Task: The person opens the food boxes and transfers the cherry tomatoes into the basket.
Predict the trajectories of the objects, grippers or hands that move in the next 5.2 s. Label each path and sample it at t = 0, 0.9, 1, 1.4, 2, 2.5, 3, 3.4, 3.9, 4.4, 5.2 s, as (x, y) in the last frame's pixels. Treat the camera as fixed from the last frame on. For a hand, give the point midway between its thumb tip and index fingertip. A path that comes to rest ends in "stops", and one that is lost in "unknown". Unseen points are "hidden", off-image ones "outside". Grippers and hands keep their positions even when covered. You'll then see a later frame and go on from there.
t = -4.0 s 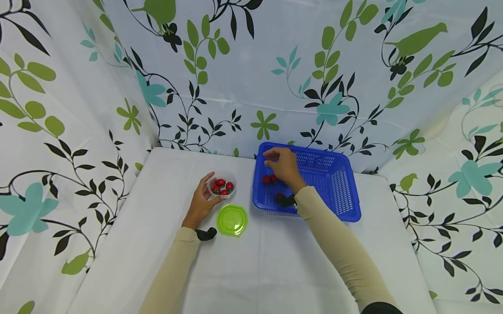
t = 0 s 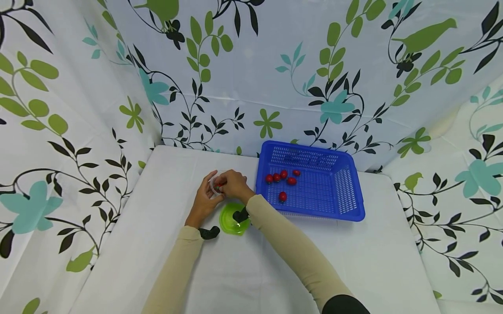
red cherry tomato: hidden hidden hidden hidden (218, 184) (219, 182) (223, 177) (228, 173) (238, 169) (250, 164) (278, 165)
right hand: (214, 186) (214, 185) (214, 186) (212, 185) (212, 186) (215, 181) (220, 176) (226, 173) (235, 168) (247, 164) (276, 164)

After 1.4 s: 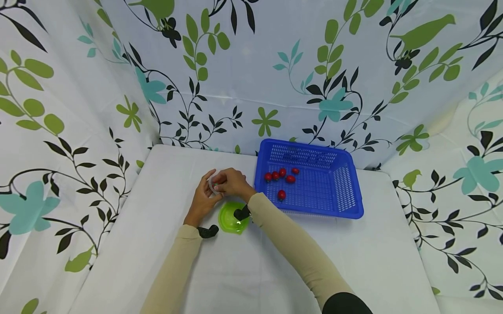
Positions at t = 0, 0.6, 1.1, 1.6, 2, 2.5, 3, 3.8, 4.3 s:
red cherry tomato: hidden (216, 183) (217, 181) (221, 176) (227, 172) (236, 168) (249, 163) (277, 163) (292, 162)
right hand: (210, 184) (211, 185) (214, 181) (219, 175) (224, 172) (233, 167) (246, 163) (274, 163) (290, 162)

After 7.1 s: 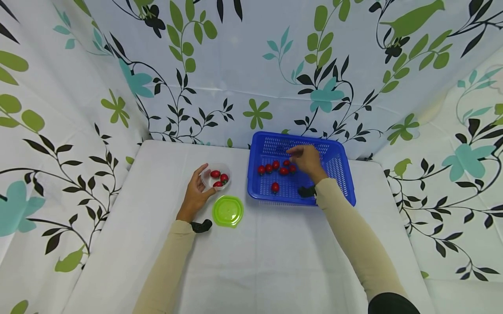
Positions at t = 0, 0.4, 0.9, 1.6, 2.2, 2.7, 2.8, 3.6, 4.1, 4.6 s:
right hand: (286, 156) (267, 152) (248, 152) (225, 158) (213, 164) (209, 168) (209, 168) (207, 172) (204, 176) (203, 175)

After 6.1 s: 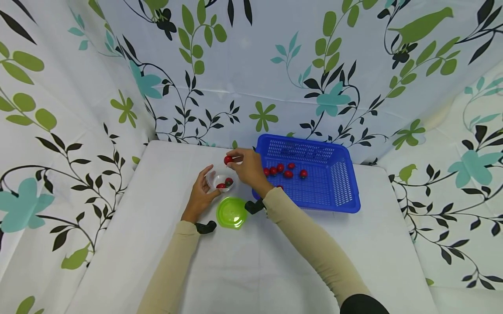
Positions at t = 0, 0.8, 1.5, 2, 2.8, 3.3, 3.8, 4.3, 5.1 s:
red cherry tomato: (228, 160) (253, 153) (272, 155) (281, 162) (283, 170) (283, 171) (283, 174) stops
right hand: (224, 159) (248, 152) (269, 155) (277, 162) (278, 171) (278, 172) (279, 174) (278, 170) (259, 156)

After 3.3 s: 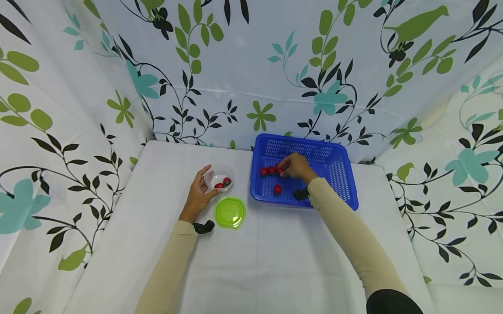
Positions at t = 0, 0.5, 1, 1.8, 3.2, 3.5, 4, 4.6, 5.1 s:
right hand: (276, 172) (277, 173) (276, 169) (257, 156) (218, 173) (216, 178) (212, 182) (210, 180) (207, 179)

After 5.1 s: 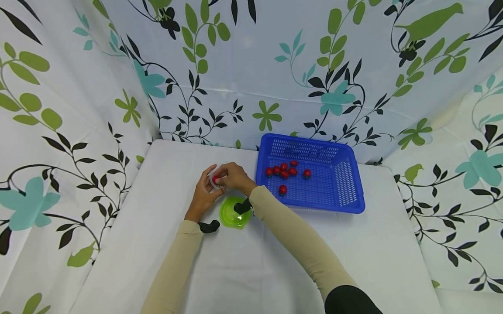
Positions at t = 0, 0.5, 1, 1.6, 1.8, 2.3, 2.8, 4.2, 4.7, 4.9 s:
red cherry tomato: (216, 180) (216, 176) (221, 171) (226, 166) (232, 163) (251, 158) (269, 158) (295, 164) (299, 167) (298, 168)
right hand: (212, 178) (213, 176) (217, 171) (222, 166) (227, 163) (247, 158) (264, 159) (294, 165) stops

